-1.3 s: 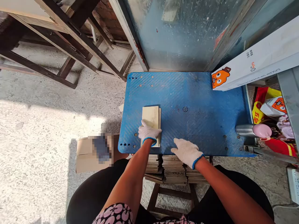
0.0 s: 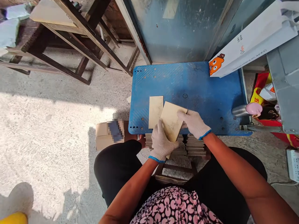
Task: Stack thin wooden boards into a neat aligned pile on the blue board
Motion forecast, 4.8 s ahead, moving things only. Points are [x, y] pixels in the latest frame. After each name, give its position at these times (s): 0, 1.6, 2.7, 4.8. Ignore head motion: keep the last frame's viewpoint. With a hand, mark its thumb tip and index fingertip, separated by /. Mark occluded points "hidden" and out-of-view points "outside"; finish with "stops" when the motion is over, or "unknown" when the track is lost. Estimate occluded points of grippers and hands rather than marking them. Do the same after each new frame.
thin pale wooden board: [171, 121] [154, 165] [160, 153] hidden
left hand: [176, 141]/[159, 120] [146, 172]/[144, 166] [160, 161]/[161, 160] unknown
right hand: [176, 114]/[174, 114] [153, 170]/[155, 169] [162, 133]/[163, 141] [164, 140]/[167, 139]

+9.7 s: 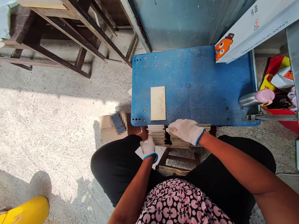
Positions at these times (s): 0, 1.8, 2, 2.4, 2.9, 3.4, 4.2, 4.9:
thin pale wooden board: [158, 103] [166, 100] [178, 110] [167, 116] [154, 143] [156, 152] hidden hidden
left hand: [153, 137]/[147, 137] [170, 109]/[163, 101] [181, 129]/[169, 109] [167, 119]/[154, 98] [149, 136]/[151, 132] [150, 157]/[154, 152] [160, 147]/[162, 146] [160, 149]/[163, 145]
right hand: [166, 128]/[172, 132] [170, 101]/[171, 101] [180, 96]/[181, 101] [173, 112]/[170, 108] [153, 141]/[151, 135] [154, 163]/[152, 153] [158, 135]/[155, 129] [161, 135]/[158, 130]

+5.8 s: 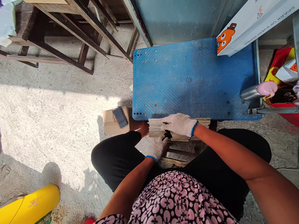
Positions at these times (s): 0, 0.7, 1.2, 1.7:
left hand: [163, 144]/[167, 139] [161, 145]/[163, 146] [156, 141]/[159, 142] [158, 139]/[157, 134]
right hand: [161, 128]/[158, 122] [162, 127]/[159, 122] [162, 126]/[161, 121] [168, 119]/[166, 115]

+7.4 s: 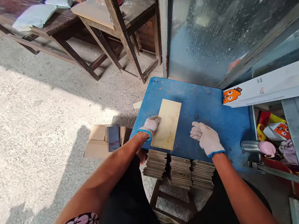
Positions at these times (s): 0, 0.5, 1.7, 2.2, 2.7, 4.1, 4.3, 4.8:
thin pale wooden board: hidden hidden hidden hidden [155, 180] [153, 178] [154, 184] [159, 190]
left hand: [163, 118]/[164, 117] [158, 120]/[159, 119] [163, 121]/[163, 119] [160, 160]/[158, 155] [163, 183]/[147, 174] [162, 178]/[144, 173] [162, 185]/[142, 178] [165, 197]/[142, 176]
right hand: [198, 122]/[194, 124] [191, 123]/[189, 125] [189, 124]/[187, 127] [196, 126]/[193, 128] [196, 127]/[192, 128] [197, 129]/[193, 130] [196, 130]/[193, 131] [180, 198]/[174, 181]

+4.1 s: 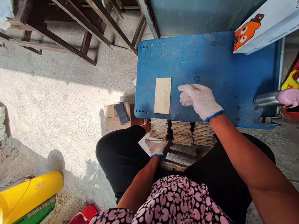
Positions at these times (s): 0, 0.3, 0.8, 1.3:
thin pale wooden board: [157, 140] [157, 143] [151, 146] [167, 109]
left hand: [165, 140]/[149, 137] [163, 144]/[145, 140] [158, 150]/[137, 137] [159, 108]/[152, 99]
right hand: [181, 87]/[180, 90] [179, 88]/[178, 92] [170, 150]/[166, 139] [171, 112]/[172, 112]

